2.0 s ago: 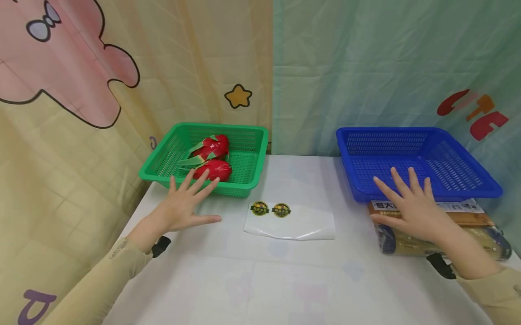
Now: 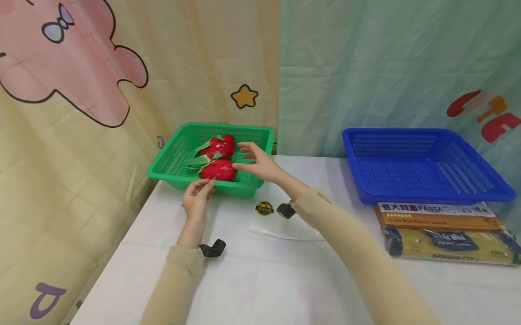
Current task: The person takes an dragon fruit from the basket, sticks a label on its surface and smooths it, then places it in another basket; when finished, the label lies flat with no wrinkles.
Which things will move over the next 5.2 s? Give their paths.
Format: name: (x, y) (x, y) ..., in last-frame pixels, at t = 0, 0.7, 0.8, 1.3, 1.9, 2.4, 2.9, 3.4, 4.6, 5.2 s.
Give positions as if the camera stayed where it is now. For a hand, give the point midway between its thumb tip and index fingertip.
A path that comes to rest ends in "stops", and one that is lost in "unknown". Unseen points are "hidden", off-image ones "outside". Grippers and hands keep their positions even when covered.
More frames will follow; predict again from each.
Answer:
red dragon fruit: (217, 171) (217, 171) (217, 171) (216, 170) (216, 172) (219, 168) (260, 161) (299, 231) (295, 259) (293, 260)
left hand: (208, 181) (208, 182) (208, 181) (208, 182) (209, 182) (209, 182) (217, 180) (282, 231) (281, 258) (262, 226)
right hand: (234, 154) (222, 157) (220, 159) (216, 165) (215, 171) (219, 165) (270, 163) (311, 235) (306, 259) (309, 243)

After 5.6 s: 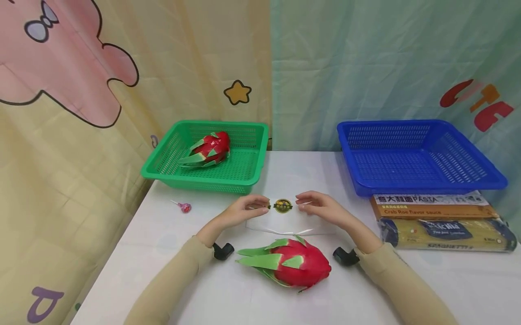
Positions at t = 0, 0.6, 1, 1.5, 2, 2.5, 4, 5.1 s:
red dragon fruit: (296, 264) (296, 264) (296, 264) (296, 264) (296, 264) (296, 264) (294, 245) (294, 243)
round black and gold label: (282, 206) (282, 206) (282, 204) (281, 203) (283, 203) (294, 198) (304, 236) (300, 234)
left hand: (265, 207) (266, 203) (271, 206) (271, 206) (271, 206) (264, 205) (292, 244) (299, 234)
right hand: (297, 204) (289, 203) (286, 205) (286, 203) (287, 202) (299, 199) (306, 231) (304, 227)

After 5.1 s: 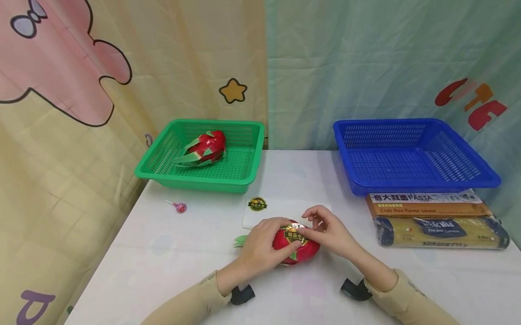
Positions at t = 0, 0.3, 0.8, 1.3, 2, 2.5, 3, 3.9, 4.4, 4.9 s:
round black and gold label: (296, 234) (295, 233) (295, 234) (297, 246) (295, 251) stops
left hand: (295, 234) (295, 234) (291, 230) (293, 235) (291, 236) (293, 236) (289, 236) (290, 248) (290, 244) (289, 241)
right hand: (300, 226) (296, 228) (293, 230) (292, 236) (291, 235) (292, 234) (292, 232) (293, 233) (294, 238) (296, 237)

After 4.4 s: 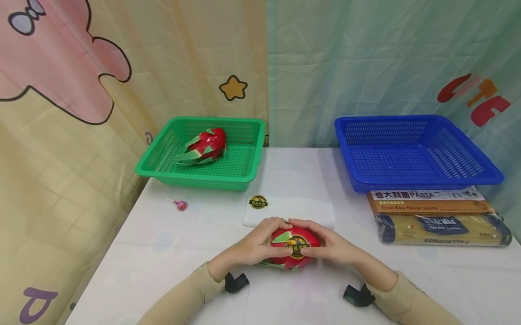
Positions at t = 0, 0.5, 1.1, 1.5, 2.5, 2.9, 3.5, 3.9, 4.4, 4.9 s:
red dragon fruit: (291, 246) (289, 248) (290, 252) (298, 249) (393, 145) (389, 151) (384, 158) (382, 162) stops
round black and gold label: (297, 246) (297, 248) (297, 256) (305, 252) (400, 147) (393, 153) (389, 159) (386, 165) stops
left hand: (291, 242) (290, 240) (291, 238) (293, 227) (356, 179) (360, 179) (359, 178) (359, 179) (338, 176) (258, 155)
right hand: (295, 236) (297, 235) (293, 243) (303, 241) (405, 139) (396, 144) (388, 152) (388, 156) (392, 134) (298, 150)

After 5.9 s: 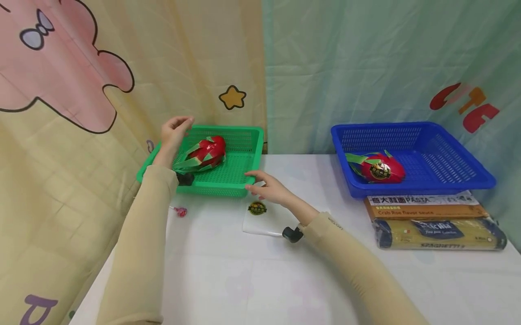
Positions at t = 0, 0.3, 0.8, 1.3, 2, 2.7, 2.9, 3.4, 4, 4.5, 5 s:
red dragon fruit: (206, 153) (206, 153) (206, 153) (207, 153) (208, 153) (210, 153) (214, 154) (223, 142) (258, 170) (291, 222) (291, 248)
left hand: (190, 117) (192, 124) (199, 133) (201, 138) (198, 148) (203, 147) (207, 145) (213, 131) (240, 158) (277, 233) (282, 259)
right hand: (243, 181) (243, 181) (243, 180) (242, 181) (243, 181) (243, 181) (243, 181) (243, 182) (285, 179) (304, 215) (303, 242)

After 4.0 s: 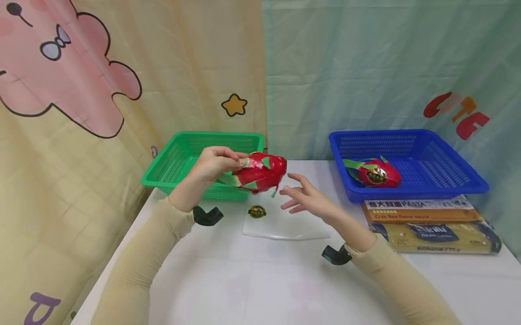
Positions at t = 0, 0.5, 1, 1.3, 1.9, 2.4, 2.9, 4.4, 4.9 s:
red dragon fruit: (258, 172) (290, 222) (290, 248) (287, 254) (289, 261) stops
round black and gold label: (256, 211) (256, 211) (256, 211) (256, 211) (256, 211) (256, 211) (256, 211) (267, 212) (269, 210)
left hand: (241, 161) (276, 231) (280, 257) (280, 244) (286, 260) (267, 241) (243, 207) (258, 211) (261, 211)
right hand: (284, 181) (302, 216) (301, 242) (299, 251) (302, 258) (309, 239) (289, 198) (270, 206) (273, 205)

